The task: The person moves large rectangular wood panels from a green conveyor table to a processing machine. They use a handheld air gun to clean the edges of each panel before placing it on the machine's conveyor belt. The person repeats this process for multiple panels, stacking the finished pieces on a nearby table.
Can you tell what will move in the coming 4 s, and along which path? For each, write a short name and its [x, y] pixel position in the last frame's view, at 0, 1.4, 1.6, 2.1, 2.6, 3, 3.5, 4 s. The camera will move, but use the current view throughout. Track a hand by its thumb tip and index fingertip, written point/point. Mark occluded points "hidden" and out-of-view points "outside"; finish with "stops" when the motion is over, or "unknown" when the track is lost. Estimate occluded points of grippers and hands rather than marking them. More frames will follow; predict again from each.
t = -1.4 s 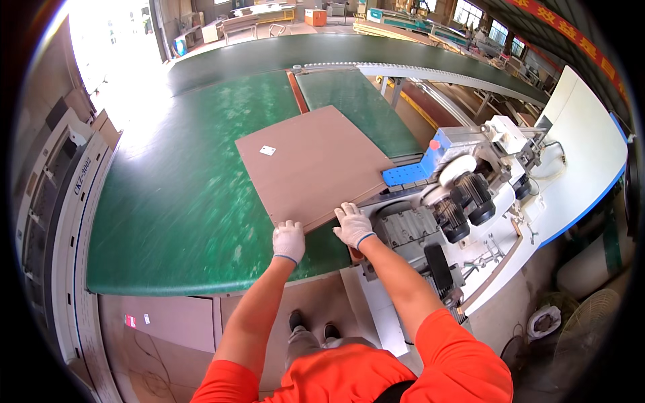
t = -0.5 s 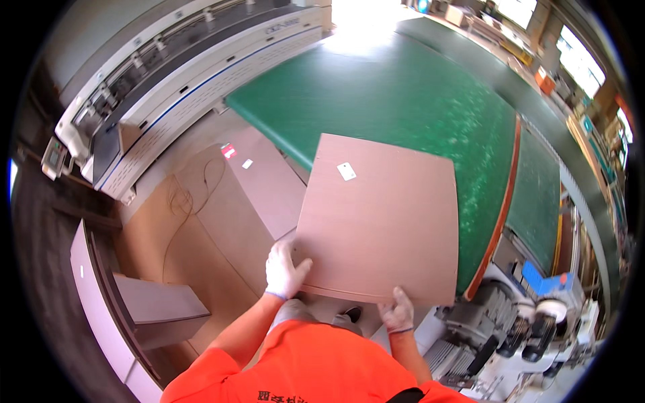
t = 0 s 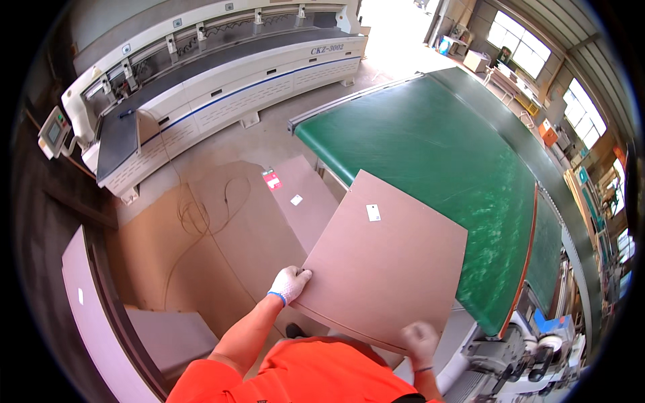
large square pinkish-brown wood panels: [385, 260] [281, 76] [301, 63] [355, 54] [389, 56] [402, 64] [422, 67] [435, 68]
left hand: [310, 270]/[303, 274] [236, 72]/[238, 79] [258, 58]/[259, 64] [325, 44]/[325, 50] [366, 44]/[363, 47] [379, 53]/[376, 55] [408, 54]/[404, 55] [420, 57]/[418, 58]
right hand: [408, 332]/[413, 325] [311, 97]/[304, 104] [329, 80]/[324, 87] [374, 63]/[370, 69] [402, 67]/[398, 72] [416, 71]/[418, 78] [433, 74]/[434, 80] [448, 76]/[449, 82]

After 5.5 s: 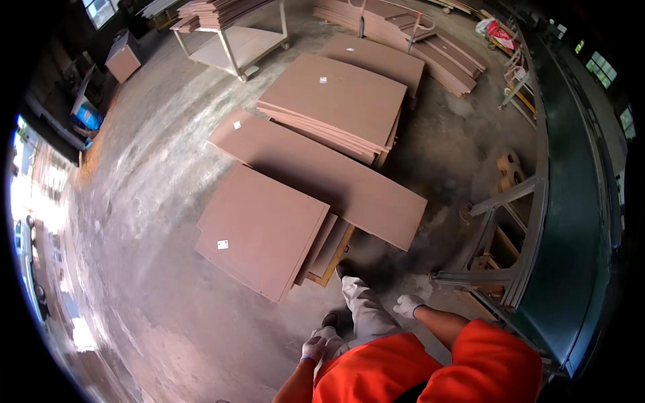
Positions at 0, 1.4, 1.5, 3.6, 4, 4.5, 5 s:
left hand: [322, 338]/[323, 339] [502, 397]/[500, 396] [504, 397]/[502, 397] [563, 377]/[563, 377] [556, 381]/[556, 380] unknown
right hand: [393, 307]/[399, 302] outside outside unknown

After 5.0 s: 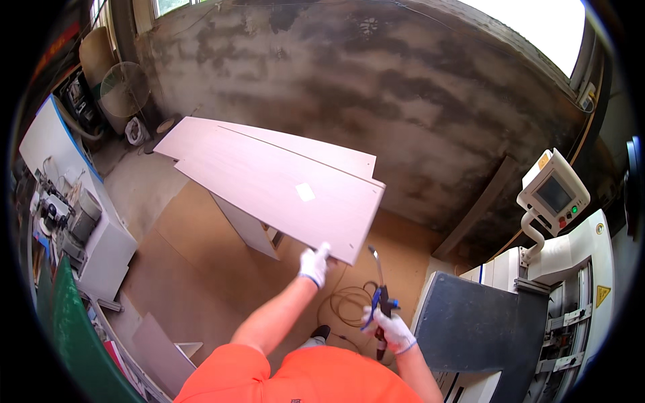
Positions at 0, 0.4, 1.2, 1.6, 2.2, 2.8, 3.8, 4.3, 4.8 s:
long pinkish-brown wood panel with white label: [277, 188] [336, 248] [469, 349] [495, 354] [495, 345] [497, 345] [490, 347] stops
blue and black air gun: [383, 301] [443, 319] [506, 377] [520, 370] [534, 370] hidden outside outside outside
left hand: [327, 245]/[329, 245] [283, 256]/[287, 255] [362, 367]/[366, 367] [418, 381]/[415, 384] [425, 368]/[420, 372] [424, 366]/[421, 368] [422, 375]/[416, 371] [331, 401]/[329, 400] outside
right hand: [378, 310]/[371, 316] [426, 325]/[421, 327] [489, 380]/[489, 382] [503, 372]/[503, 374] [521, 368]/[518, 371] [558, 380]/[556, 384] outside outside outside

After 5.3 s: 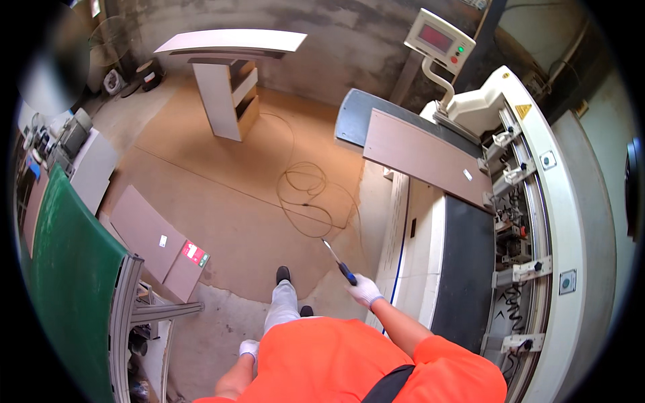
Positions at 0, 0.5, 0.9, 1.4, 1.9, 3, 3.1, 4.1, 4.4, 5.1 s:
long pinkish-brown wood panel with white label: [427, 157] [427, 157] [427, 157] [427, 157] [427, 157] [427, 157] [427, 157] [425, 157] [406, 158] [351, 154]
blue and black air gun: [348, 273] [386, 299] [386, 301] [382, 287] [379, 292] [381, 281] [381, 281] [443, 261] [435, 260] [392, 209]
left hand: [261, 343]/[258, 346] [334, 194]/[335, 200] [361, 164]/[361, 163] [362, 165]/[358, 164] [361, 161]/[362, 167] [362, 164]/[362, 167] [362, 163]/[362, 166] [374, 160]/[371, 166] [327, 143]/[325, 149] [323, 177]/[323, 177]
right hand: [346, 286]/[350, 282] [374, 309]/[376, 312] [375, 309]/[379, 313] [371, 293]/[375, 299] [369, 300]/[375, 304] [370, 286]/[377, 292] [370, 286]/[377, 291] [432, 257]/[432, 270] [426, 258]/[423, 267] [382, 207]/[380, 213]

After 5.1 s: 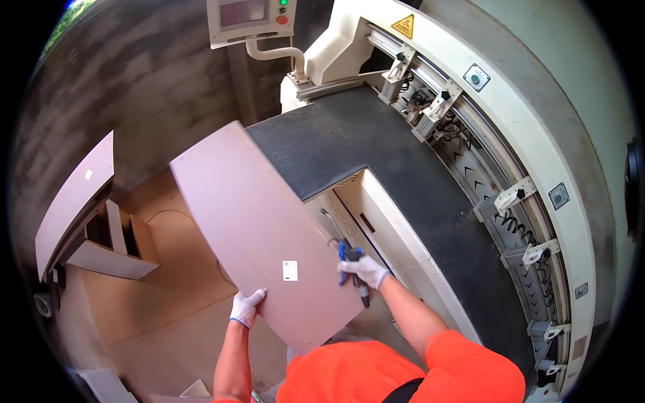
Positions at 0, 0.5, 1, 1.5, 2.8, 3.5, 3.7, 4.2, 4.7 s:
long pinkish-brown wood panel with white label: [264, 237] [344, 206] [342, 163] [334, 151] [334, 159] stops
blue and black air gun: [350, 256] [344, 268] [368, 185] [361, 167] [435, 312] [404, 373] [398, 390] outside outside
left hand: [265, 289]/[263, 283] [265, 273]/[237, 263] [289, 253]/[259, 236] [278, 233]/[253, 219] [257, 356]/[257, 359] [318, 385]/[323, 385] outside outside outside
right hand: [341, 266]/[343, 269] [332, 274]/[332, 277] [357, 191]/[360, 195] [354, 172]/[357, 179] [430, 310]/[428, 312] [411, 383]/[411, 371] [408, 394]/[403, 384] outside [388, 395]/[381, 388]

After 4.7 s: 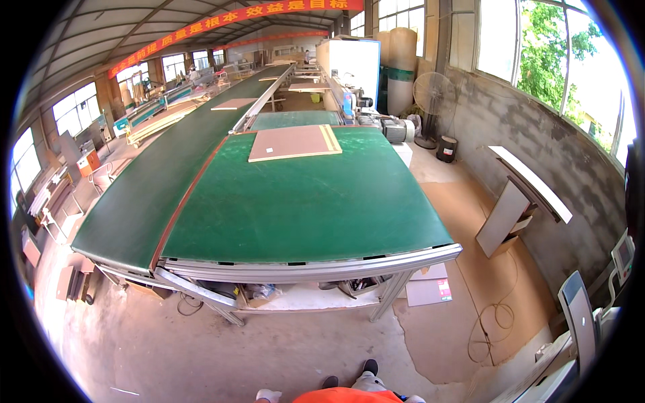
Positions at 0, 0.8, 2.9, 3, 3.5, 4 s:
blue and black air gun: [449, 371] [477, 365] [543, 375] [550, 367] [554, 368] [566, 344]
left hand: [279, 387]/[278, 391] [356, 354]/[350, 357] [563, 311]/[561, 315] [563, 312]/[561, 316] [562, 313]/[560, 317] [547, 312]/[545, 315]
right hand: outside/[402, 402] [473, 367]/[471, 372] [545, 369]/[537, 376] [552, 360]/[544, 368] [556, 362]/[546, 367] [567, 340]/[563, 340]

